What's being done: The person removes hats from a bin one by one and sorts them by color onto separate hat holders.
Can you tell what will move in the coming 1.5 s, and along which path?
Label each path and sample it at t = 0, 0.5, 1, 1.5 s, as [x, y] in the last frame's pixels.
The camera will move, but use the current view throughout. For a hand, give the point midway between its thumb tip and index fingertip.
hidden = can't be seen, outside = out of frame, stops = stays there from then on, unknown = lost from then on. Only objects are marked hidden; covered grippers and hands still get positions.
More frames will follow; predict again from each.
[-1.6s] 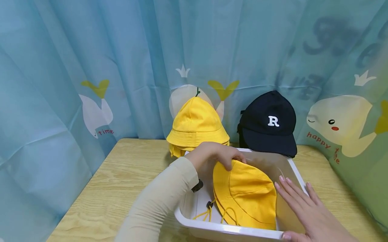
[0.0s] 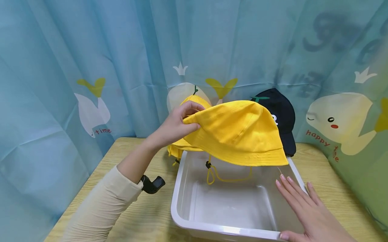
yellow bucket hat with green sprout: hidden [239, 123] [235, 115] [228, 116]

